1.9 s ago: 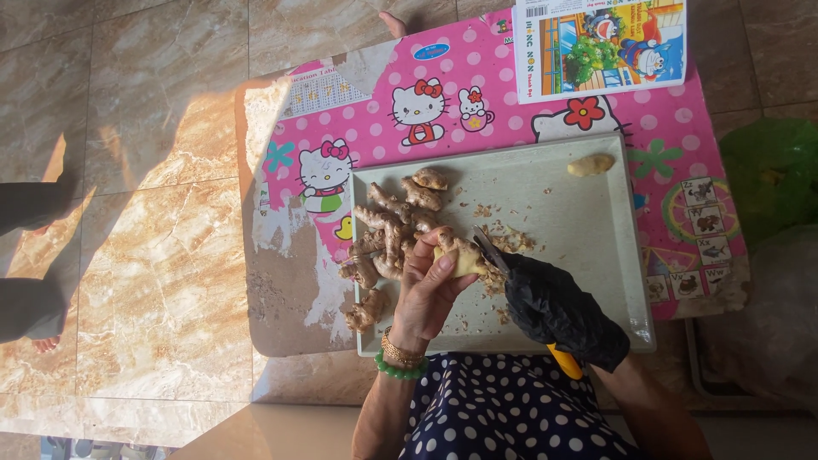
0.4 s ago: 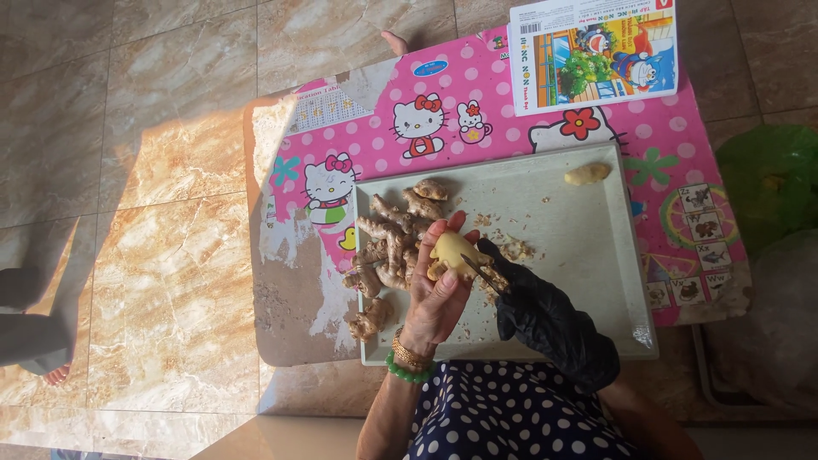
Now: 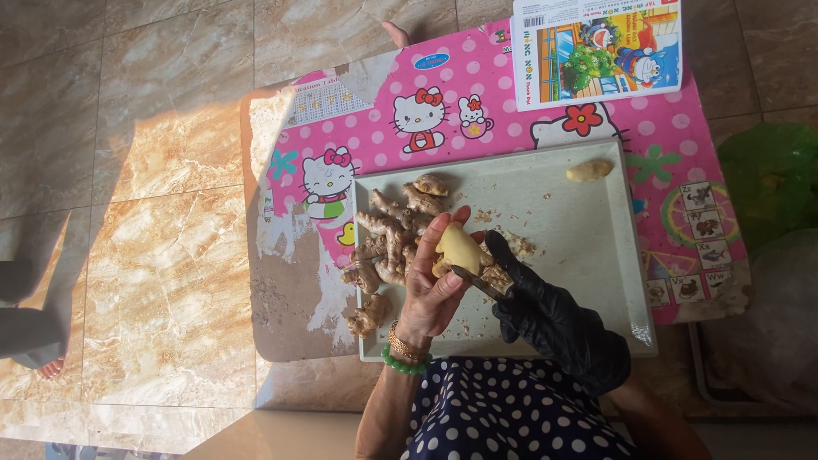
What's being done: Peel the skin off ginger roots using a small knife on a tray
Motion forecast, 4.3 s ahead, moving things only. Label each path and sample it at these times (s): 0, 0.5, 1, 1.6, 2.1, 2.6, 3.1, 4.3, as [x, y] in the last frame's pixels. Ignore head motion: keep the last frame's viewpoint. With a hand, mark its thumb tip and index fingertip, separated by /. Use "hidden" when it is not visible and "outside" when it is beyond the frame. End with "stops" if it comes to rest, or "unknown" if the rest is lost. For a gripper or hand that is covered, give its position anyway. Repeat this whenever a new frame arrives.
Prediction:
partly peeled ginger root: [458, 250] [459, 255] [452, 265] [448, 273] [446, 272] [449, 269] [453, 267] [474, 266]
small knife with yellow handle: [495, 293] [490, 294] [492, 297] [490, 290] [489, 287] [487, 277] [489, 268] [498, 284]
left hand: [461, 275]/[447, 213] [466, 284]/[443, 218] [473, 291]/[435, 235] [477, 295]/[424, 253] [470, 285]/[427, 255] [469, 276]/[425, 256] [467, 274]/[425, 251] [466, 270]/[459, 244]
right hand: [556, 304]/[554, 267] [498, 307]/[500, 248] [490, 313]/[491, 249] [496, 313]/[488, 253] [482, 316]/[482, 262] [491, 306]/[491, 261] [503, 301]/[499, 256] [485, 315]/[492, 253]

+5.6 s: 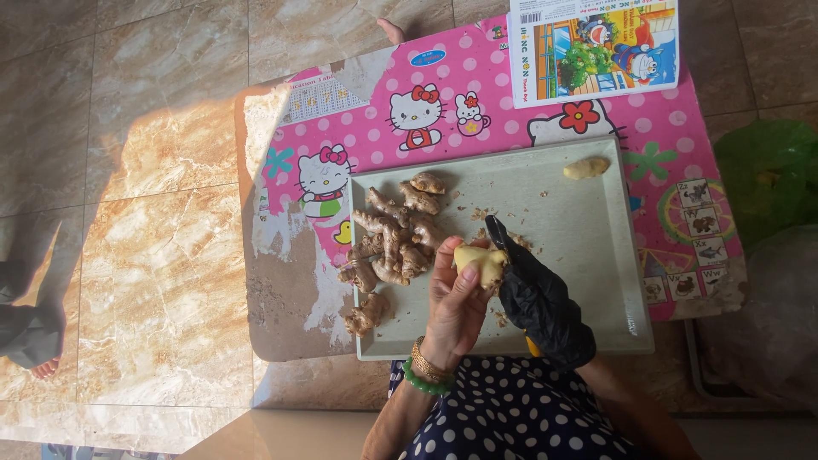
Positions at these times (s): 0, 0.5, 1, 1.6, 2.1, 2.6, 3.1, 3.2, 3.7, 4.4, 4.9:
partly peeled ginger root: [478, 262] [481, 263] [482, 270] [485, 269] [487, 266] [482, 268] [481, 267] [481, 268] [483, 274] [487, 276] [476, 271]
small knife with yellow handle: [504, 256] [501, 277] [500, 273] [510, 261] [506, 268] [513, 261] [510, 262] [511, 262] [505, 276] [509, 263] [526, 262]
left hand: [470, 263]/[457, 241] [466, 260]/[484, 243] [472, 260]/[490, 242] [469, 259]/[493, 250] [479, 285]/[497, 249] [501, 284]/[490, 245] [502, 282]/[493, 245] [502, 282]/[492, 244] [503, 288]/[494, 249] [499, 289]/[495, 255] [494, 288]/[480, 256]
right hand: [498, 282]/[491, 240] [511, 295]/[499, 253] [498, 289]/[503, 234] [513, 280]/[505, 226] [512, 282]/[503, 225] [521, 285]/[506, 232] [507, 289]/[501, 235] [503, 292]/[500, 238] [492, 305]/[498, 248] [524, 288]/[512, 234] [537, 285]/[518, 245]

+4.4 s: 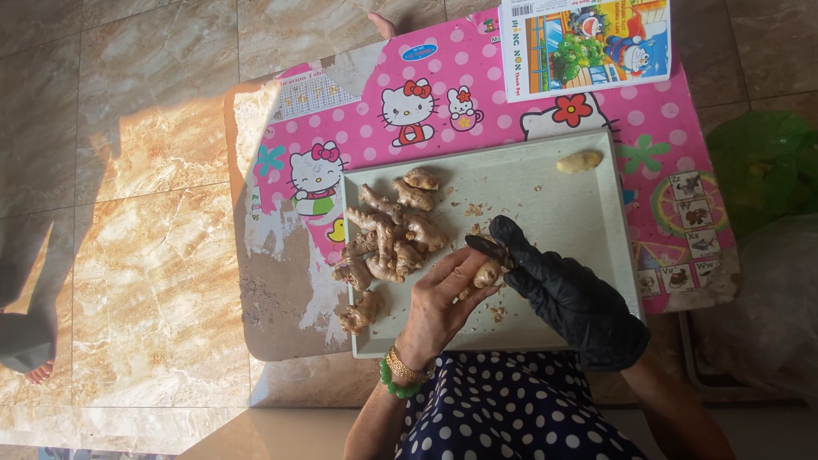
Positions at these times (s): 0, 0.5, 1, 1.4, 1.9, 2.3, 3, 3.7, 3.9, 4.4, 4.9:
partly peeled ginger root: [483, 273] [472, 269] [471, 269] [469, 271] [469, 271] [470, 271] [463, 269] [464, 259] stops
small knife with yellow handle: [505, 261] [522, 259] [508, 272] [510, 260] [504, 274] [493, 289] [502, 270] [488, 281] [485, 278] [483, 267] [489, 278]
left hand: [495, 286]/[490, 253] [490, 285]/[476, 254] [485, 283]/[478, 252] [462, 279]/[460, 243] [455, 267]/[464, 222] [453, 264]/[467, 225] [461, 268]/[463, 233] [481, 283]/[465, 242] [484, 282]/[468, 242] [487, 286]/[474, 253] [482, 282]/[465, 243]
right hand: [520, 285]/[507, 231] [533, 282]/[513, 242] [520, 294]/[499, 251] [522, 263]/[493, 234] [509, 292]/[486, 256] [499, 308]/[488, 263] [510, 295]/[501, 266] [496, 301]/[489, 236] [492, 298]/[488, 235] [487, 299]/[484, 257] [483, 295]/[488, 248]

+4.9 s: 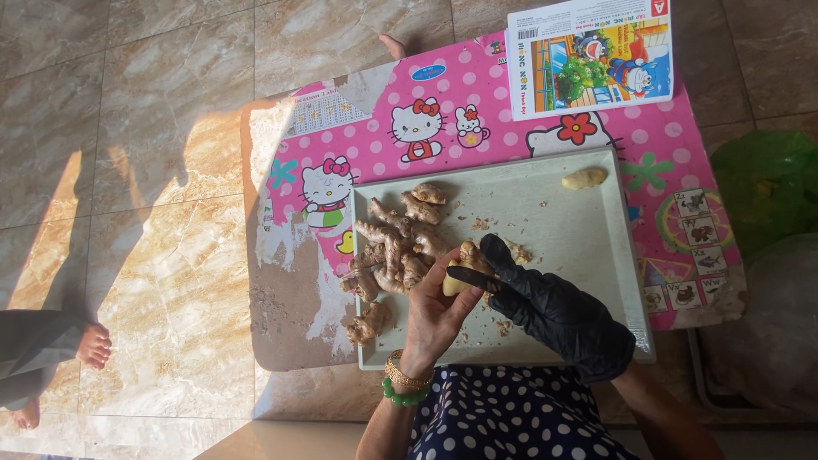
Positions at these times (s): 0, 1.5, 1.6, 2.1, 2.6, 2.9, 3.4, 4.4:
small knife with yellow handle: [491, 285] [492, 271] [500, 268] [492, 283] [510, 259] [500, 270] [498, 288] [491, 290]
left hand: [484, 289]/[467, 251] [492, 297]/[473, 264] [490, 290]/[475, 257] [475, 283]/[463, 255] [460, 277]/[458, 243] [443, 269]/[453, 253] [472, 287]/[472, 256] [478, 295]/[469, 266]
right hand: [485, 302]/[490, 256] [487, 301]/[488, 255] [514, 294]/[499, 257] [495, 305]/[492, 247] [518, 281]/[499, 231] [513, 297]/[504, 271] [509, 313]/[492, 257] [499, 315]/[488, 257]

